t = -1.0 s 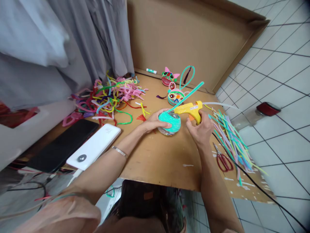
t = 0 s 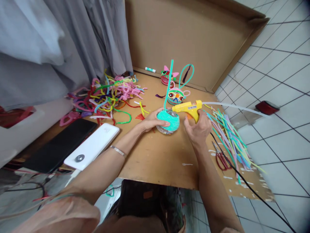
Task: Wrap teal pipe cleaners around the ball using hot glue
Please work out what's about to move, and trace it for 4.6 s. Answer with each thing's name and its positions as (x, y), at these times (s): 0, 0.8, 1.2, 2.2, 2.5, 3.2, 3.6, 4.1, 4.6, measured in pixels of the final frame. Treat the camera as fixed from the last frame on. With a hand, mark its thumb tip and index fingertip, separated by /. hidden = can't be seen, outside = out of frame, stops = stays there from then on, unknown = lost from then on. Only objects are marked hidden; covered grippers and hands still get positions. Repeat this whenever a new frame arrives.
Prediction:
left hand: (169, 125)/(171, 110) (166, 130)/(170, 114) (165, 130)/(170, 114) (164, 131)/(170, 115) (164, 132)/(170, 116) (164, 133)/(170, 117) (164, 133)/(171, 117) (164, 133)/(171, 117) (162, 129)/(169, 112)
right hand: (187, 117)/(195, 110) (187, 119)/(193, 111) (187, 119)/(193, 112) (189, 119)/(194, 113) (189, 120)/(194, 114) (190, 120)/(194, 114) (189, 120)/(194, 114) (189, 121)/(193, 115) (187, 118)/(191, 116)

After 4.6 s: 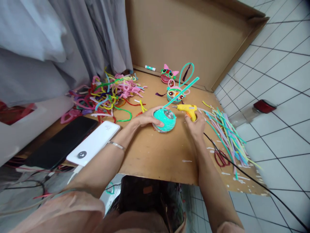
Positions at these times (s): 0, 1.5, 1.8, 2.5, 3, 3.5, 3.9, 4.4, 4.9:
yellow hot glue gun: (189, 110) (183, 115) stops
right hand: (186, 116)/(190, 115) (172, 113)/(173, 114) (176, 111)/(175, 115) (177, 114)/(177, 118) stops

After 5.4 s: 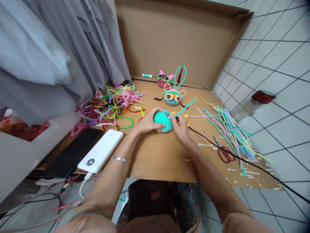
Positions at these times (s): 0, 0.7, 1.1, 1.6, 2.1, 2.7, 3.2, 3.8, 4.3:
ball wrapped in teal pipe cleaners: (163, 122) (163, 121) (163, 121) (164, 122) (164, 122) (163, 120) (159, 115) (160, 118) (161, 121)
yellow hot glue gun: (181, 115) (181, 115) (181, 115) (181, 115) (181, 115) (181, 116) (182, 116) (182, 116) (190, 104)
left hand: (164, 127)/(162, 112) (165, 126)/(164, 112) (164, 125)/(164, 114) (166, 127)/(165, 114) (169, 132)/(166, 113) (166, 128)/(163, 111) (162, 119)/(155, 106) (160, 120)/(158, 108) (160, 127)/(159, 111)
right hand: (171, 116)/(171, 119) (172, 116)/(171, 119) (171, 116)/(171, 119) (171, 116)/(171, 119) (171, 116)/(170, 118) (171, 117)/(169, 117) (182, 116)/(188, 119) (180, 120)/(186, 119) (185, 111)/(194, 106)

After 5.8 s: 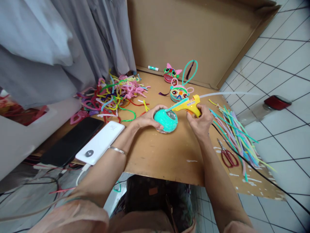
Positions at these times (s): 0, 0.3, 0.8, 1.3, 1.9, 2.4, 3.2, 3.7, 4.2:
yellow hot glue gun: (190, 106) (190, 106) (191, 106) (191, 106) (191, 106) (192, 106) (189, 106) (191, 108) (185, 116)
right hand: (188, 113)/(193, 108) (188, 113)/(193, 108) (189, 113)/(193, 109) (189, 113)/(193, 108) (190, 113)/(194, 108) (190, 112)/(194, 109) (189, 114)/(191, 109) (187, 113)/(191, 112) (179, 115)/(186, 108)

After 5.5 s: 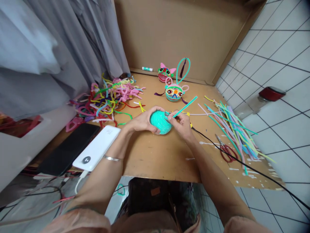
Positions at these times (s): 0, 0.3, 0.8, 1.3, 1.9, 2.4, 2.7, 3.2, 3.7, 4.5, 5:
right hand: (168, 117)/(169, 120) (167, 118)/(168, 121) (168, 117)/(169, 119) (168, 117)/(168, 119) (167, 117)/(169, 119) (168, 117)/(170, 118) (167, 117)/(169, 118) (165, 117)/(167, 119) (164, 119)/(167, 119) (170, 113)/(166, 114) (171, 113)/(168, 111)

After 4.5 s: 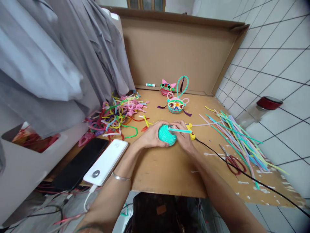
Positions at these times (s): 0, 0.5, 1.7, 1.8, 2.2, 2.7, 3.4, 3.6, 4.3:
ball wrapped in teal pipe cleaners: (167, 135) (167, 134) (159, 127) (160, 128) (161, 129) (163, 131) stops
yellow hot glue gun: (189, 128) (189, 128) (184, 126) (184, 126) (189, 118) (186, 115) (183, 117) stops
left hand: (168, 146)/(169, 126) (169, 145)/(170, 125) (163, 132)/(157, 117) (164, 133)/(158, 118) (163, 135)/(159, 119) (162, 140)/(163, 122) stops
right hand: (173, 126)/(168, 126) (173, 126)/(171, 124) (180, 128)/(189, 128) (181, 129)/(188, 128) (188, 124)/(193, 120) (185, 122)/(190, 115) (183, 123)/(186, 116) stops

